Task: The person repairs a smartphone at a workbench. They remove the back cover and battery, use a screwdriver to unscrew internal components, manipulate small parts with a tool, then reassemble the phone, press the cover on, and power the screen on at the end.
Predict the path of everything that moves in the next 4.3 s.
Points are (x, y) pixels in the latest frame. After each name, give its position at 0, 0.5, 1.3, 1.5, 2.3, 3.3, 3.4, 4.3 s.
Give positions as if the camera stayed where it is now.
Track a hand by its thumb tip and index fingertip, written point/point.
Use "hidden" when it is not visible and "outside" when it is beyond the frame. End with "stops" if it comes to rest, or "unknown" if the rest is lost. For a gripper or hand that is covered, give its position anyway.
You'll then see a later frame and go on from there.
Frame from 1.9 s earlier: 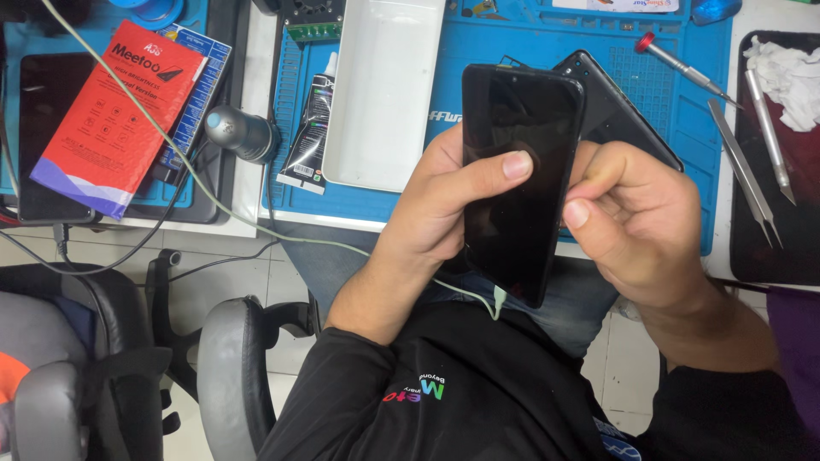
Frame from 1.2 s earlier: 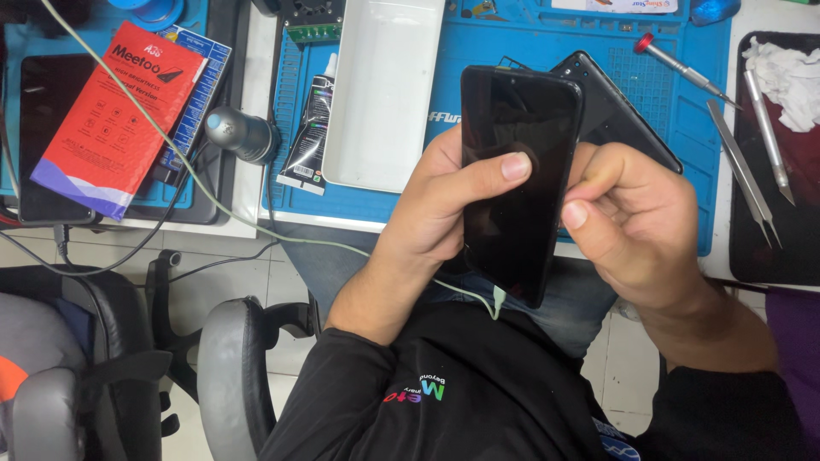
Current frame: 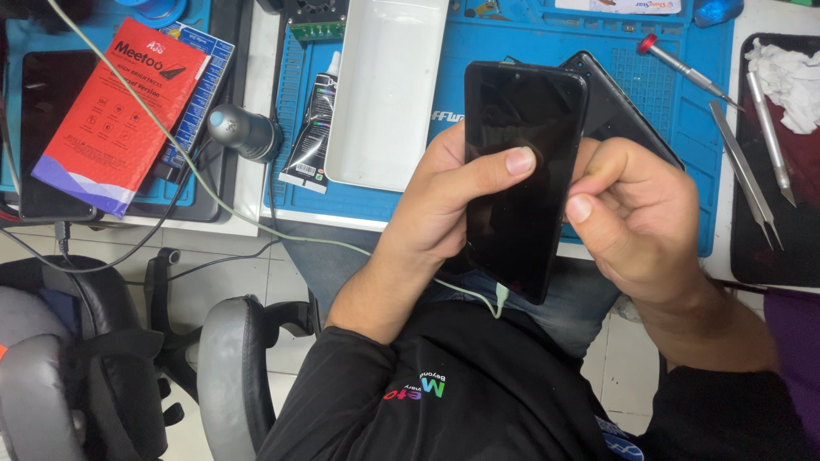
smartphone with exposed battery: (520, 181) (518, 182) (501, 173) (450, 121) (419, 127) (445, 119) (474, 129) (555, 182)
black phone back cover: (618, 113) (618, 113) (618, 113) (618, 113) (618, 113) (578, 184) (600, 190) (600, 190)
silver screwdriver with red cap: (687, 70) (687, 70) (687, 70) (687, 70) (687, 70) (687, 70) (687, 70) (699, 85)
pale green charging cable: (215, 200) (215, 200) (215, 200) (211, 196) (240, 207) (240, 200) stops
left hand: (522, 157)/(543, 147) (518, 157)/(537, 140) (500, 148)/(519, 134) (449, 105)/(453, 73) (477, 174)/(405, 80) (444, 139)/(482, 59) (474, 156)/(496, 71) (554, 194)/(571, 129)
right hand: (575, 203)/(581, 211) (573, 205)/(580, 212) (568, 193)/(565, 182) (496, 240)/(488, 167) (527, 216)/(508, 219) (577, 234)/(577, 212) (603, 185)/(607, 158) (660, 133)/(765, 59)

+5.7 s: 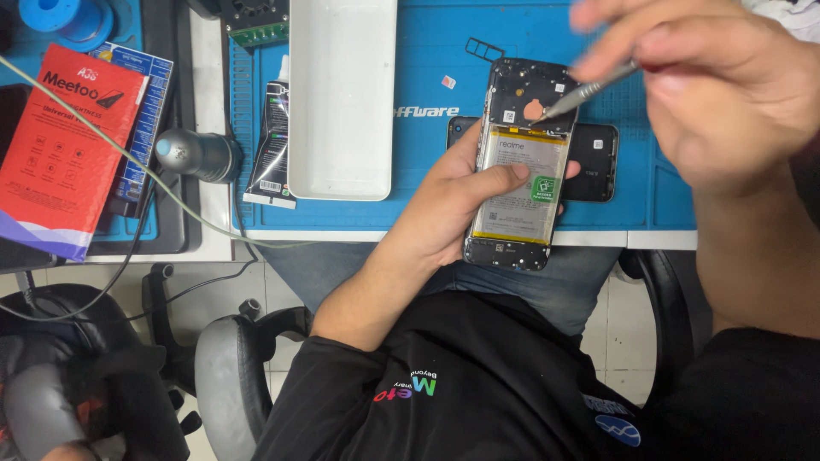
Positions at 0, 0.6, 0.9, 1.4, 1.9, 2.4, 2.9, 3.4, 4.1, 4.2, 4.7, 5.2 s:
smartphone with exposed battery: (523, 166) (432, 149) (450, 147) (489, 146) (471, 122) (478, 120) (478, 127) (476, 131) (493, 136) (496, 136) (498, 136) (498, 109)
silver screwdriver with red cap: (602, 85) (558, 74) (575, 78) (624, 31) (661, 16) (599, 51) stops
left hand: (524, 172)/(537, 109) (433, 160)/(436, 98) (454, 154)/(454, 90) (490, 153)/(497, 86) (463, 164)/(453, 64) (515, 164)/(381, 48) (515, 178)/(382, 69) (504, 177)/(375, 71) (438, 174)/(377, 57) (438, 174)/(377, 59) (430, 169)/(384, 57) (457, 178)/(392, 63)
right hand: (609, 88)/(627, 43) (548, 137)/(537, 34) (560, 139)/outside (653, 31)/(648, 23) (633, 20)/(647, 16) (552, 127)/(539, 117) (549, 137)/(554, 154) (546, 135)/(545, 145) (568, 141)/(554, 114) (570, 140)/(555, 114) (576, 138)/(562, 107) (565, 144)/(570, 109)

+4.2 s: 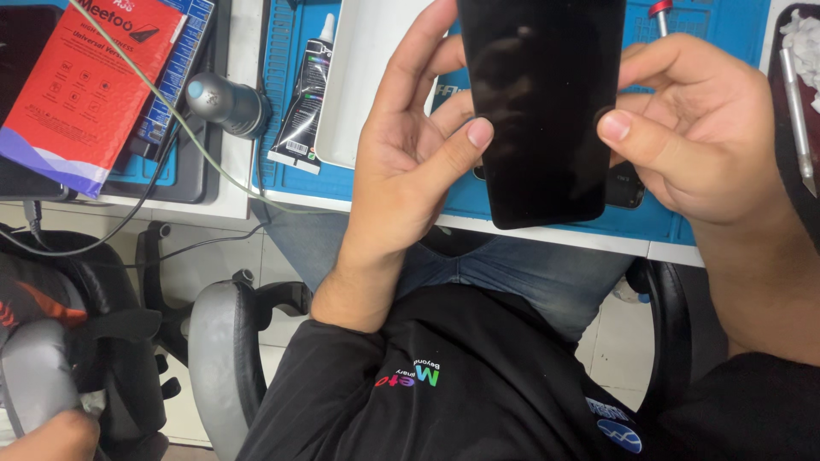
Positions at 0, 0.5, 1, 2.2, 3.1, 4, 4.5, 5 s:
smartphone with exposed battery: (545, 102) (546, 103) (550, 75) (536, 135) (553, 159) (553, 170) (539, 154) (548, 167)
silver screwdriver with red cap: (662, 27) (662, 27) (662, 27) (670, 62) (661, 53) (619, 69) (691, 38) (645, 26)
left hand: (487, 130)/(439, 8) (479, 124)/(444, 7) (505, 136)/(453, 14) (536, 155)/(552, 85) (562, 173)/(576, 99) (557, 176)/(583, 109) (546, 165)/(561, 88) (554, 180)/(562, 69)
right hand: (613, 118)/(604, 88) (620, 115)/(612, 82) (607, 122)/(617, 86) (663, 96)/(703, 70) (585, 86)/outside (623, 93)/(640, 47) (684, 2)/(638, 31) (631, 35)/outside

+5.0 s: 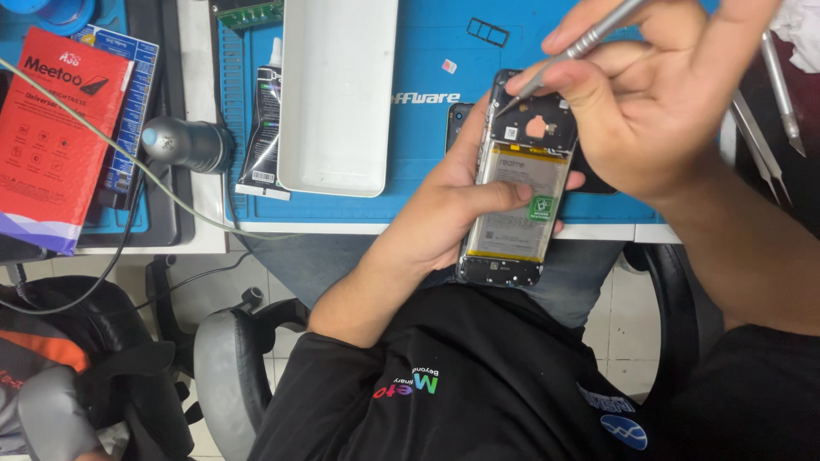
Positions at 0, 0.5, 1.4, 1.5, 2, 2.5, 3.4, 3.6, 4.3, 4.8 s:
smartphone with exposed battery: (518, 182) (519, 186) (527, 190) (526, 188) (469, 212) (497, 218) (506, 227) (506, 228) (506, 234) (478, 229)
silver screwdriver with red cap: (587, 42) (582, 71) (572, 56) (562, 38) (588, 69) (603, 64) (547, 141) (547, 109) (597, 71) (575, 88)
left hand: (523, 197)/(521, 80) (522, 203)/(513, 77) (528, 206)/(522, 82) (529, 203)/(521, 79) (476, 227)/(448, 115) (499, 236)/(483, 120) (509, 245)/(497, 133) (508, 246)/(494, 129) (510, 248)/(504, 134) (478, 244)/(464, 130)
right hand: (580, 46)/outside (535, 94)/(651, 27) (584, 78)/(593, 17) (565, 90)/(574, 16) (570, 131)/(552, 2) (579, 96)/outside (505, 175)/(558, 141) (550, 118)/(560, 89) (542, 148)/(570, 48) (561, 134)/(556, 20)

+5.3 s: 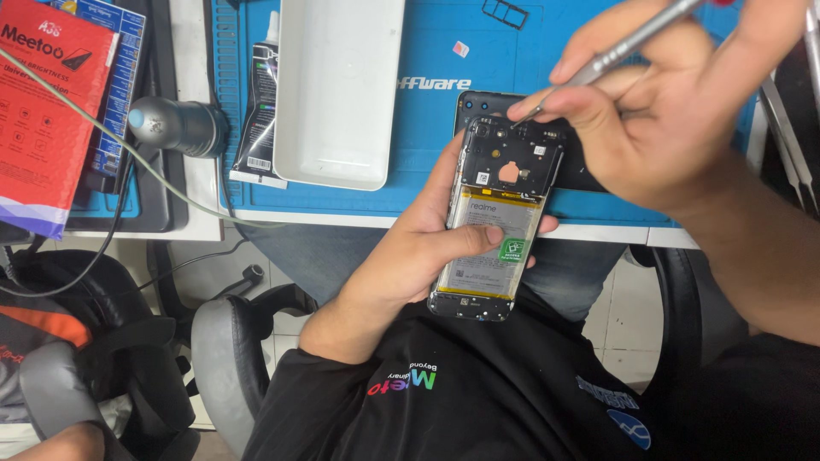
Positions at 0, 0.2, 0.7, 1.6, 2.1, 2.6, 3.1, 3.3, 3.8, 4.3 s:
smartphone with exposed battery: (493, 220) (491, 218) (502, 223) (494, 218) (491, 218) (478, 214) (488, 217) (488, 218) (496, 221) (491, 216)
silver screwdriver with red cap: (609, 58) (579, 116) (602, 77) (581, 57) (587, 52) (613, 34) (569, 111) (552, 130) (583, 112) (572, 83)
left hand: (493, 238)/(486, 116) (492, 235)/(482, 117) (503, 241)/(500, 116) (496, 231)/(485, 112) (493, 232)/(484, 112) (481, 229)/(470, 110) (491, 231)/(484, 114) (489, 233)/(482, 117) (499, 237)/(493, 115) (497, 229)/(489, 113)
right hand: (566, 87)/outside (524, 161)/(602, 64) (631, 73)/(646, 33) (588, 62)/(593, 16) (587, 69)/outside (580, 87)/outside (517, 153)/(592, 69) (520, 150)/(562, 109) (586, 114)/(632, 61) (554, 122)/(585, 22)

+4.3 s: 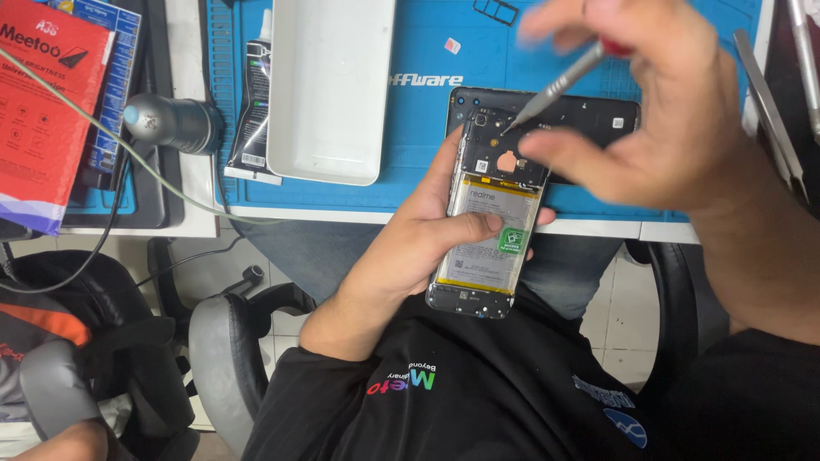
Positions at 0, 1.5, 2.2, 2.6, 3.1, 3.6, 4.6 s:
smartphone with exposed battery: (489, 214) (476, 207) (479, 205) (466, 199) (464, 201) (470, 202) (465, 196)
silver screwdriver with red cap: (566, 79) (587, 87) (606, 50) (586, 62) (608, 39) (592, 90) (617, 36)
left hand: (495, 226)/(487, 112) (480, 221)/(469, 106) (484, 218)/(476, 105) (473, 214)/(458, 103) stops
right hand: (550, 119)/(578, 18) (570, 105)/(630, 51) (606, 96)/(613, 18) (576, 119)/(566, 2) (595, 56)/outside (573, 96)/(614, 55) (631, 27)/(623, 7)

